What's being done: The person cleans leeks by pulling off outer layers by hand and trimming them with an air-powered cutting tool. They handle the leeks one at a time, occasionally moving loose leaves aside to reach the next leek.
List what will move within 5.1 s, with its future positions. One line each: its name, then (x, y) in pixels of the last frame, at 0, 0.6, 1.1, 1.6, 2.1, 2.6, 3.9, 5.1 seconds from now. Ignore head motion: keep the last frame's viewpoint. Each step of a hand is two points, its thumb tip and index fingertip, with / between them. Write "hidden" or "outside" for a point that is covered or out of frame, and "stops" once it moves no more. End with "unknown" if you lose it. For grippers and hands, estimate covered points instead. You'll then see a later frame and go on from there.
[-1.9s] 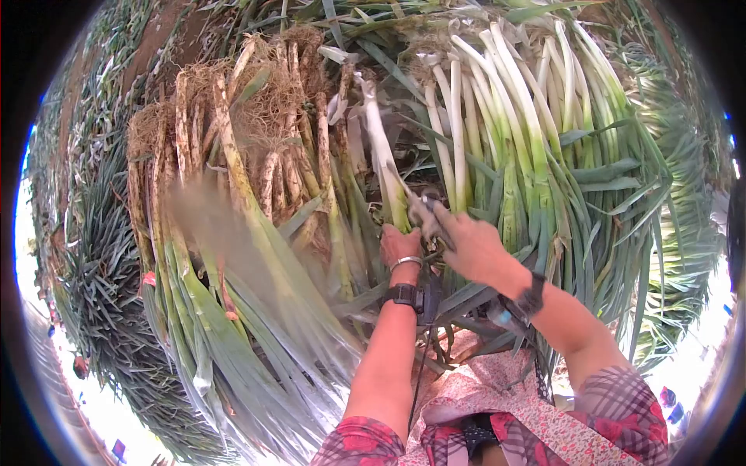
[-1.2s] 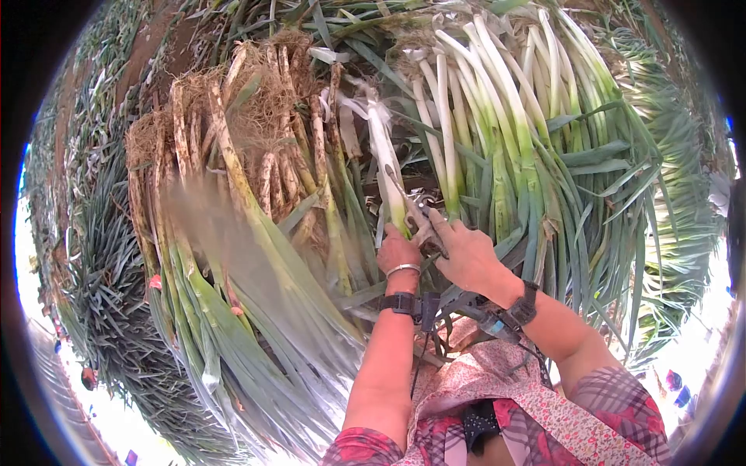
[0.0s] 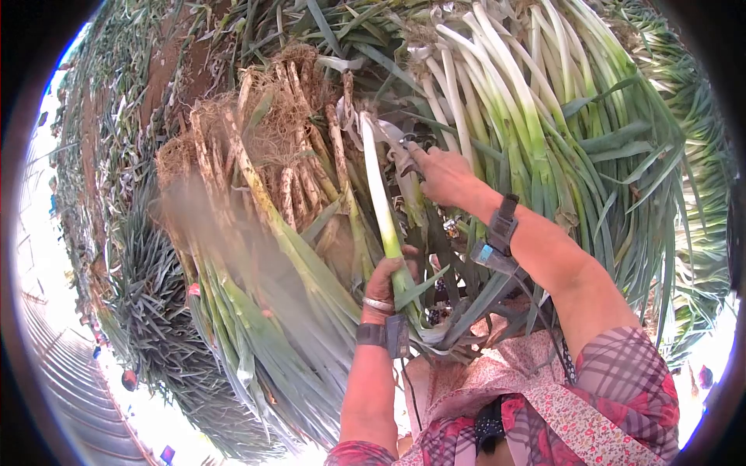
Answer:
air-powered cutting tool: (406, 157) (395, 176) (547, 130) (536, 98) (492, 69) (474, 84) (423, 262) (382, 186)
thick leek: (390, 241) (385, 252) (415, 39) (509, 134) (507, 134) (526, 140) hidden hidden
slender leek: hidden hidden hidden hidden hidden hidden (380, 234) (372, 261)
left hand: (399, 259)/(413, 250) (383, 275)/(413, 264) (444, 78)/(462, 80) (533, 160)/(504, 157) (535, 162)/(504, 156) (551, 182)/(522, 161) (399, 256)/(381, 250) (374, 274)/(373, 245)
right hand: (429, 183)/(414, 143) (416, 200)/(400, 157) (553, 170)/(551, 110) (561, 129)/(538, 80) (516, 88)/(497, 58) (499, 114)/(480, 70) (447, 285)/(426, 245) (407, 210)/(388, 169)

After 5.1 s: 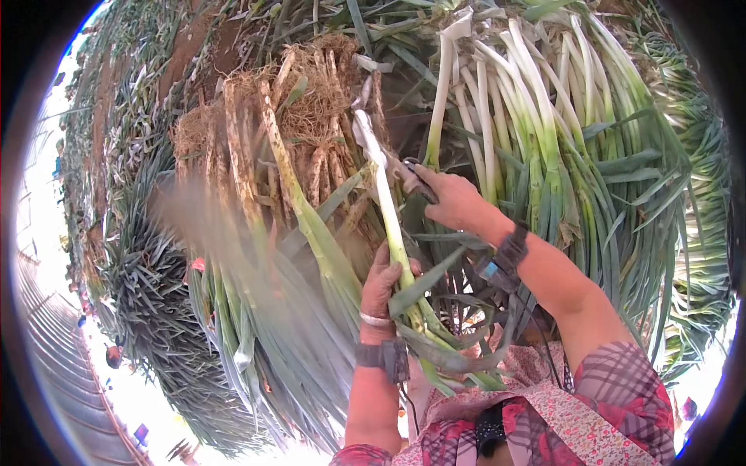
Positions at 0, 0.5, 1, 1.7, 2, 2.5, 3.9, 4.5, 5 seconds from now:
air-powered cutting tool: (413, 179) (455, 193) (412, 178) (530, 181) (510, 141) (502, 80) (434, 139) (446, 221) (431, 193)
slender leek: (397, 250) (411, 219) (407, 240) (497, 155) (490, 161) (493, 159) (483, 176) hidden hidden
leek with loose white skin: (434, 146) (434, 146) (434, 146) (434, 146) (434, 146) (434, 146) (462, 176) (438, 179) (438, 179)
thin leek: hidden hidden hidden hidden (382, 150) (382, 150) (382, 150) (400, 193) (401, 206)
left hand: (400, 263)/(399, 235) (418, 225)/(412, 212) (409, 249)/(408, 232) (499, 184)/(485, 152) (496, 189)/(481, 157) (503, 197)/(483, 165) (489, 204)/(462, 193) (413, 208)/(400, 208) (418, 226)/(404, 222)
right hand: (435, 205)/(421, 164) (472, 220)/(461, 174) (433, 203)/(421, 165) (535, 206)/(536, 157) (519, 169)/(518, 125) (509, 104)/(509, 70) (459, 159)/(445, 120) (461, 241)/(453, 205) (451, 217)/(439, 177)

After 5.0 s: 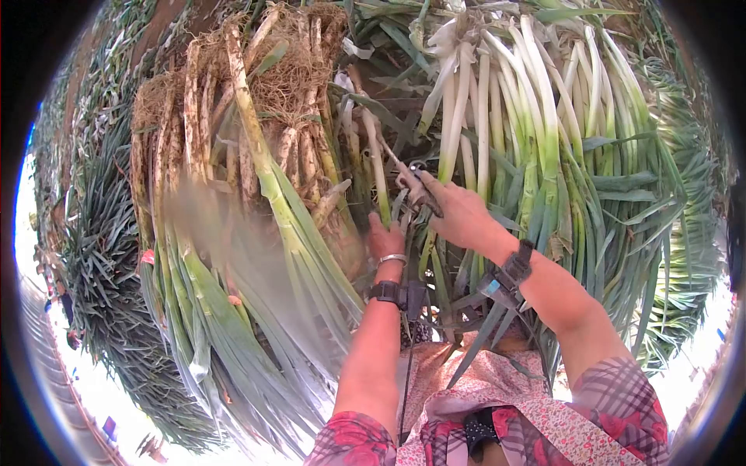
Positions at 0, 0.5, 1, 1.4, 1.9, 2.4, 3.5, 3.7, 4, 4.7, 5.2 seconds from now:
air-powered cutting tool: (416, 190) (408, 171) (493, 242) (460, 285) (380, 303) (329, 299) (291, 218) (358, 238) (474, 285) (357, 364) (353, 363)
thin leek: (384, 204) (386, 232) outside hidden hidden hidden hidden hidden hidden hidden hidden
long leek with broad leaves: (263, 163) (263, 163) (263, 163) (263, 163) (263, 274) (255, 342) (263, 367) (276, 387) hidden hidden hidden
left hand: (393, 222)/(377, 217) (398, 254)/(386, 245) outside (296, 207)/(258, 200) (307, 263)/(290, 266) (301, 298)/(280, 285) (313, 335)/(303, 320) (330, 340)/(318, 321) unknown
right hand: (436, 218)/(427, 172) (427, 196)/(416, 152) (506, 277)/(500, 222) (480, 314)/(471, 257) (410, 345)/(387, 286) (365, 332)/(338, 270) (327, 259)/(306, 187) (384, 280)/(365, 207) (483, 319)/(479, 266) (397, 388)/(361, 342) (388, 387)/(354, 342)

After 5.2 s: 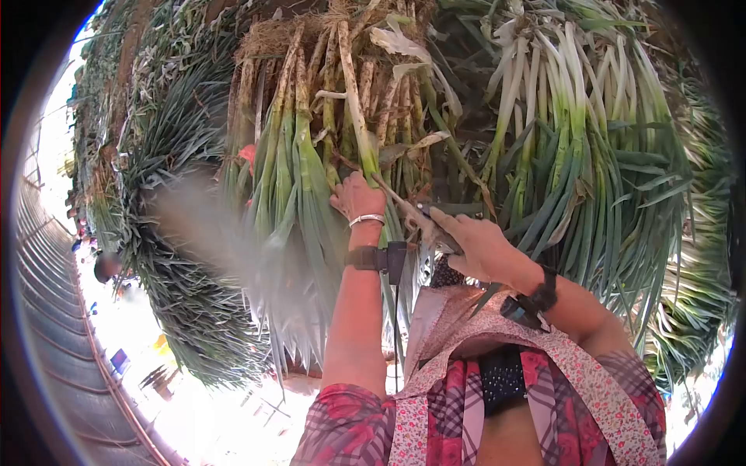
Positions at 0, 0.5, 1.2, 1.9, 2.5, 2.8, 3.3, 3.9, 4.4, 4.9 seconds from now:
air-powered cutting tool: (430, 227) (402, 145) (385, 92) (581, 151) (629, 77) (483, 129) (432, 207) (385, 155) (373, 137) (451, 168)
leek with narrow leaves: (369, 163) (372, 170) (369, 183) (467, 69) (585, 129) (517, 87) stops
leek with peeling skin: hidden hidden hidden hidden hidden hidden (351, 167) (345, 170) (354, 195) (367, 161)
left hand: (373, 189)/(361, 182) (380, 200)/(367, 193) (386, 204)/(372, 200) (509, 77)/(481, 50) (576, 147)/(561, 123) (329, 141)/(289, 136) (367, 180)/(339, 172) (361, 190)/(343, 189) (376, 219)/(357, 221) (382, 179)/(368, 171)
right hand: (453, 255)/(435, 207) (425, 177)/(410, 127) (405, 124)/(394, 79) (596, 189)/(589, 133) (627, 100)/(629, 64) (508, 159)/(482, 111) (453, 239)/(435, 191) (410, 182)/(391, 135) (399, 163)/(378, 117) (475, 202)/(457, 146)

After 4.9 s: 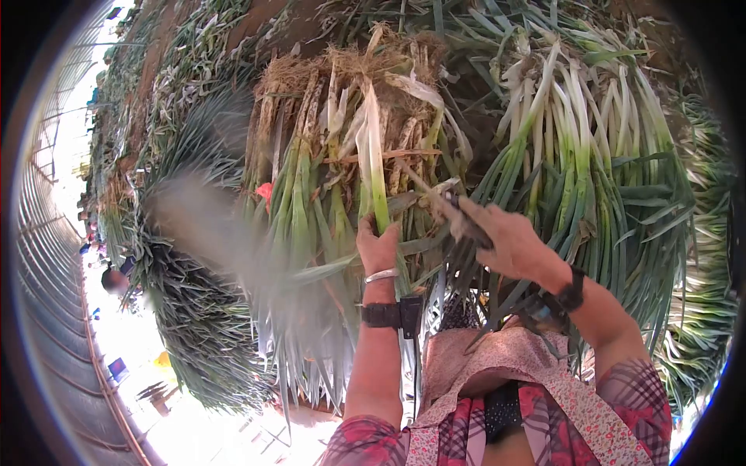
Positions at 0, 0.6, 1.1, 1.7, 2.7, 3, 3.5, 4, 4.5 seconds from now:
air-powered cutting tool: (459, 218) (441, 199) (482, 227) (487, 262) (423, 227) (420, 182) (409, 166) (440, 307) (434, 255)
leek with peeling skin: (380, 207) (390, 229) (387, 209) hidden hidden hidden hidden hidden hidden
leek with pale papery skin: hidden hidden hidden (302, 169) (378, 231) (382, 229) (381, 245) stops
left hand: (394, 226)/(381, 217) (401, 248)/(399, 240) (401, 220)/(400, 211) (314, 189)/(290, 178) (387, 260)/(368, 249) (392, 266)/(373, 258) (391, 276)/(372, 265) stops
right hand: (481, 250)/(466, 197) (461, 230)/(446, 181) (497, 257)/(488, 208) (504, 290)/(494, 243) (444, 260)/(432, 211) (440, 210)/(426, 164) (433, 202)/(419, 156) (462, 332)/(444, 287) (457, 283)/(442, 236)

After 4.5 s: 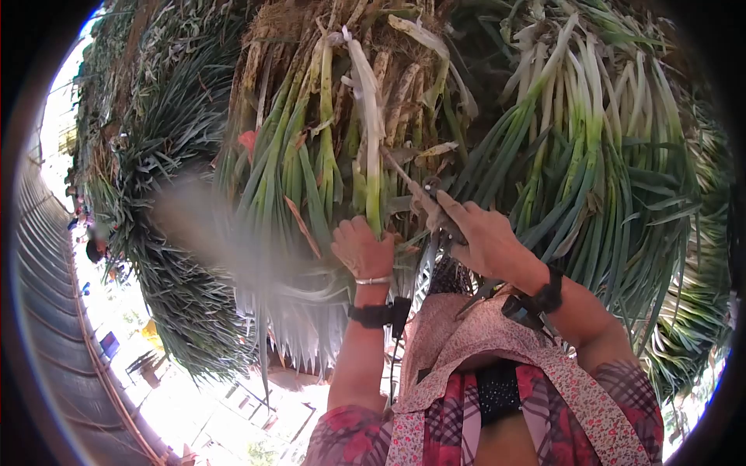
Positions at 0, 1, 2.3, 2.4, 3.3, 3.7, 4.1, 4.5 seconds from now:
air-powered cutting tool: (435, 212) (444, 169) (581, 135) (581, 120) (473, 181) (437, 207) (433, 184) (418, 139)
leek with pale papery skin: (373, 198) (354, 192) (547, 152) (550, 138) hidden hidden hidden hidden
slim long leek: hidden hidden hidden hidden (327, 91) (369, 128) (374, 161) (370, 179)
left hand: (383, 233)/(363, 224) (379, 227)/(371, 207) (540, 173)/(530, 164) (547, 158)/(537, 147) (348, 119)/(324, 113) (372, 161)/(354, 148) (385, 185)/(364, 175) (383, 209)/(364, 196)
right hand: (458, 246)/(445, 192) (466, 204)/(449, 146) (583, 165)/(592, 131) (582, 147)/(592, 115) (496, 206)/(483, 156) (462, 232)/(446, 178) (451, 219)/(443, 165) (435, 173)/(429, 122)

